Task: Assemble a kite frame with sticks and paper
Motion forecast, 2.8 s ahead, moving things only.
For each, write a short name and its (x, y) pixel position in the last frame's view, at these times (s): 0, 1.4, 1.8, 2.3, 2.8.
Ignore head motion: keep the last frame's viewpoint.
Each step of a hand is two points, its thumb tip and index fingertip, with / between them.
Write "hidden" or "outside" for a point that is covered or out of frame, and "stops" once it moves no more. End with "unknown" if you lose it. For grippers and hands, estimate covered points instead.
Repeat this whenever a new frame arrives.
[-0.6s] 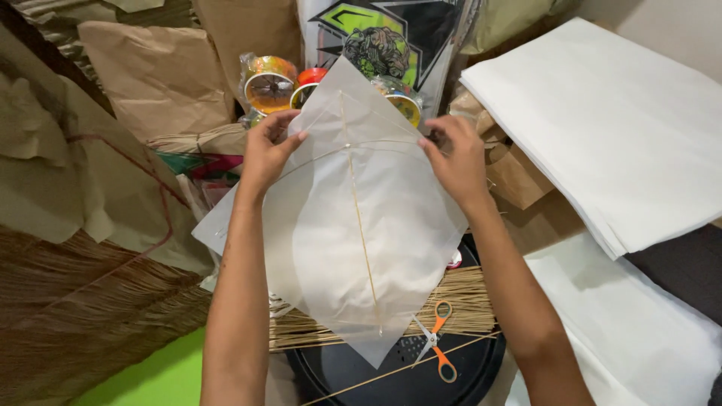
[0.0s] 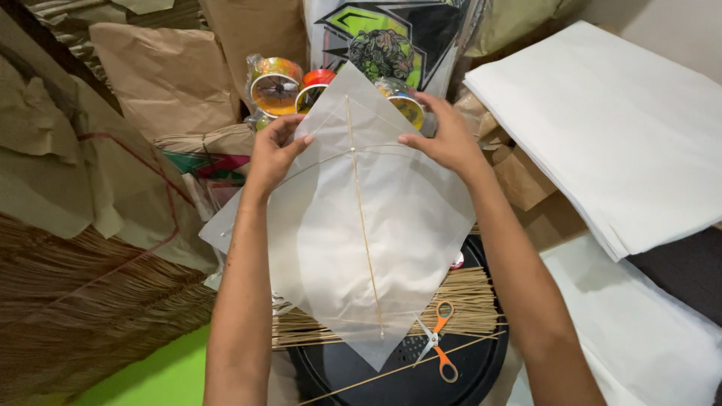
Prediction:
translucent white kite sheet with stick frame: (353, 220) (360, 236) (358, 237) (354, 234) (353, 232)
left hand: (316, 138)/(308, 114) (294, 195)/(292, 185) (289, 198)/(288, 189) (282, 197)/(283, 186) (280, 195)/(279, 184)
right hand: (398, 141)/(415, 98) (421, 177)/(417, 169) (419, 174)/(418, 169) (418, 171)/(419, 167) (419, 165)/(417, 165)

